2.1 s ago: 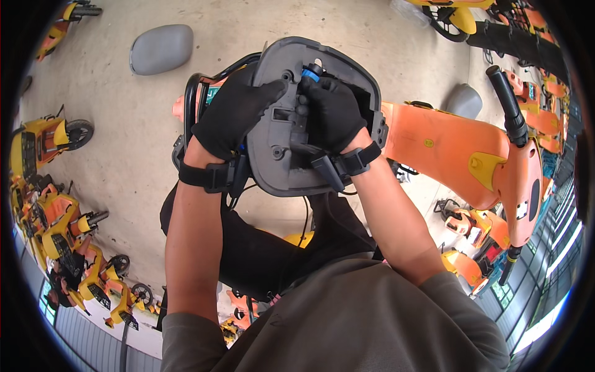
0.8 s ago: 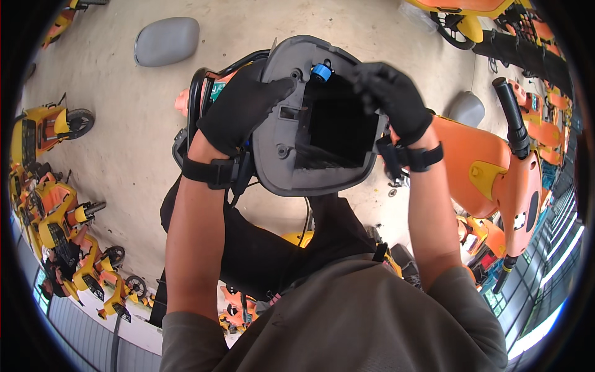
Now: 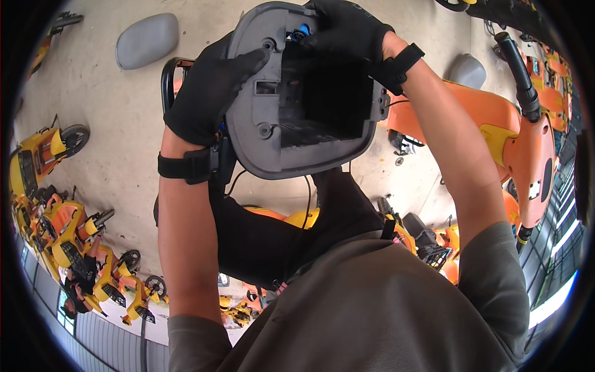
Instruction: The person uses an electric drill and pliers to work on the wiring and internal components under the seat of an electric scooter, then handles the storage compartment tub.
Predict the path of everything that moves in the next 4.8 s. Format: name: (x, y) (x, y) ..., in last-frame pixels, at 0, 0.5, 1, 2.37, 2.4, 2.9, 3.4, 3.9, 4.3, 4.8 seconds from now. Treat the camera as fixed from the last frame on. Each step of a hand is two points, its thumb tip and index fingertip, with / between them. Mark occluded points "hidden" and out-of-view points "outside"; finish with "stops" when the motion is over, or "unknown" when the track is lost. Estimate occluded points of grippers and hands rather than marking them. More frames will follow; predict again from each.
blue-handled scissors: hidden hidden hidden hidden hidden hidden hidden hidden (240, 25) (231, 35)
right hand: (305, 40)/(308, 19) (311, 45)/(292, 26) (316, 40)/(307, 35) outside/(291, 8) outside/(288, 9) outside/(293, 11) outside/(284, 18) outside/(281, 16) outside/(358, 1) (358, 116)/(351, 118)

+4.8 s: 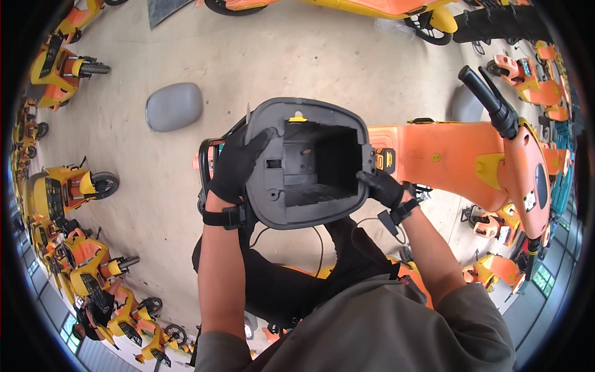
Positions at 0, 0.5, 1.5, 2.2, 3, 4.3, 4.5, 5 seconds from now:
gray plastic storage tub: (308, 162) (294, 152) hidden (115, 4) (115, 4) (115, 4) (115, 4) hidden
blue-handled scissors: (247, 119) (213, 126) (176, 272) (292, 180) (321, 212) (168, 215) (154, 180) (163, 174)
left hand: (268, 133)/(273, 130) (248, 144)/(249, 141) (138, 258)/(143, 234) (273, 173)/(276, 152) (303, 188)/(306, 170) (177, 204)/(175, 196) (167, 172)/(170, 166) (172, 170)/(174, 167)

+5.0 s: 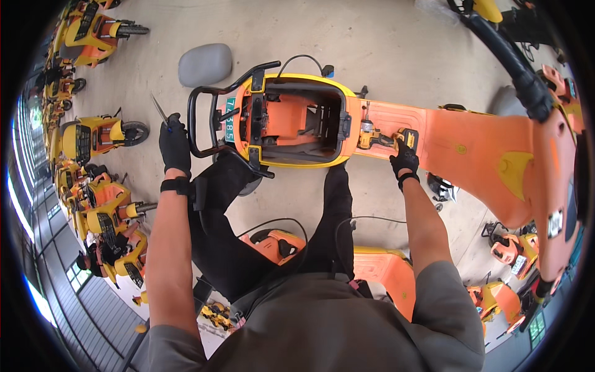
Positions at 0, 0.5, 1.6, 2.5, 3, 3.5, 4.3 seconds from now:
blue-handled scissors: (167, 121) (168, 119) (197, 103) (198, 97) stops
yellow and black cordless drill: (385, 139) (399, 139) (364, 172) (280, 95) (280, 91) (278, 88) (287, 83)
left hand: (175, 118)/(179, 115) (184, 122)/(185, 116) (207, 109)/(208, 109) (202, 103)/(210, 107) stops
right hand: (393, 157)/(399, 139) (381, 140)/(382, 127) (378, 156)/(379, 146) (299, 91)/(300, 86) (299, 87)/(303, 85) (297, 86)/(302, 83) (308, 82)/(304, 79)

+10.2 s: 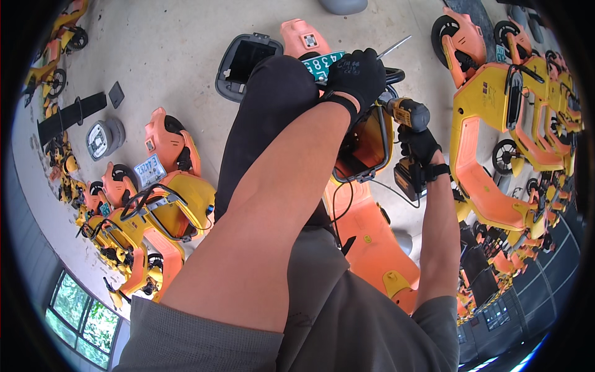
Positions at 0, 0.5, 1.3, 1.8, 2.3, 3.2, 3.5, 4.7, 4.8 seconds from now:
blue-handled scissors: (381, 55) (382, 55) (375, 57) (361, 52) (359, 50) (299, 69) hidden (130, 56) (136, 37)
yellow and black cordless drill: (411, 138) (414, 139) (404, 170) (381, 182) (355, 175) (353, 207) (329, 226) (271, 56) (273, 54)
left hand: (378, 64)/(368, 65) (379, 64)/(368, 66) (373, 69)/(366, 69) (362, 69)/(353, 66) (362, 61)/(350, 64) (297, 78)/(295, 73) (176, 132)/(174, 132) (133, 64)/(137, 61) (136, 51)/(140, 47)
right hand: (399, 136)/(400, 132) (403, 137)/(403, 129) (396, 161)/(400, 152) (378, 170)/(385, 167) (349, 173)/(359, 172) (345, 201)/(354, 196) (315, 225)/(318, 226) (259, 63)/(268, 63) (258, 59)/(267, 60)

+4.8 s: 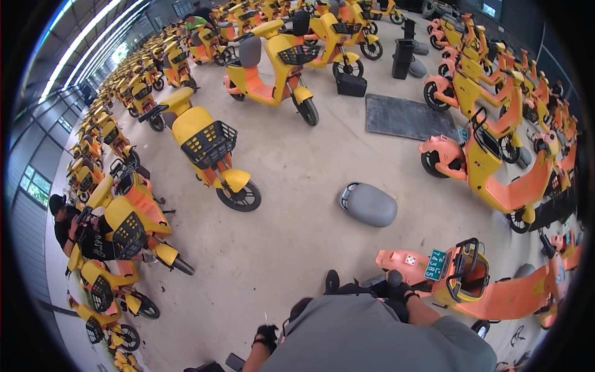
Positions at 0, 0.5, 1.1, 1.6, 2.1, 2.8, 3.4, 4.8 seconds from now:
blue-handled scissors: (266, 325) (272, 221) (319, 176) (393, 156) (462, 166) (469, 237) (455, 259) (449, 220)
yellow and black cordless drill: (392, 281) (385, 296) (346, 301) (383, 280) (388, 241) (407, 158) (416, 133) (420, 152)
left hand: (277, 334)/(276, 330) (274, 232)/(273, 233) (319, 181)/(317, 185) (393, 161)/(390, 163) (459, 169)/(457, 169) (468, 232)/(468, 236) (455, 254)/(456, 257) (449, 216)/(451, 215)
right hand: (389, 290)/(391, 286) (373, 300)/(380, 298) (337, 292)/(338, 296) (374, 272)/(370, 277) (391, 234)/(383, 240) (413, 159)/(410, 157) (424, 136)/(419, 133) (427, 156)/(421, 154)

